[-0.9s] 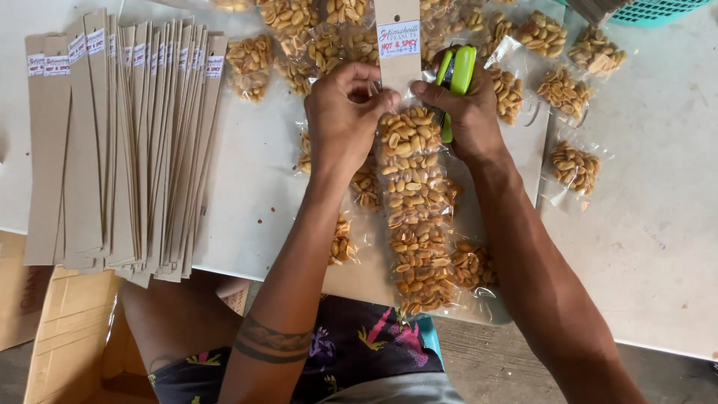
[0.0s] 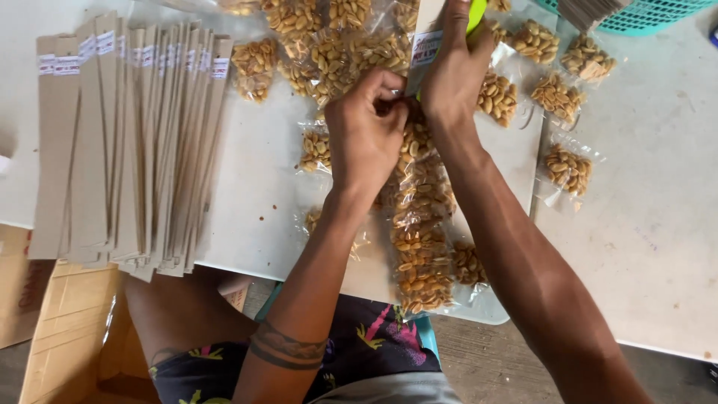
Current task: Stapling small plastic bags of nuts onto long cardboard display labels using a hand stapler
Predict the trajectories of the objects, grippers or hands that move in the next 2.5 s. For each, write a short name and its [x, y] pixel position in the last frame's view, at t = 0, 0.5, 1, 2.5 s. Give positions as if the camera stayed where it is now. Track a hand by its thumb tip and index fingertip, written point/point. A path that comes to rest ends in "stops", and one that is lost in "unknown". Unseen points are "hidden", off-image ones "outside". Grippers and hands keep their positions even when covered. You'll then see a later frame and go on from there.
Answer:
green hand stapler: [475, 17] [449, 70] [462, 69] [549, 95]
cardboard label strip with nut bags attached: [422, 180] [420, 172] [422, 176] [418, 201]
small plastic bag of nuts: [254, 56] [268, 59] [394, 131] [411, 168]
left hand: [402, 101]/[403, 90] [280, 100]/[268, 54] [377, 98]/[376, 93] [433, 101]/[369, 123]
right hand: outside/[446, 33] [408, 81]/[427, 72] [448, 51]/[441, 50] [612, 59]/[557, 34]

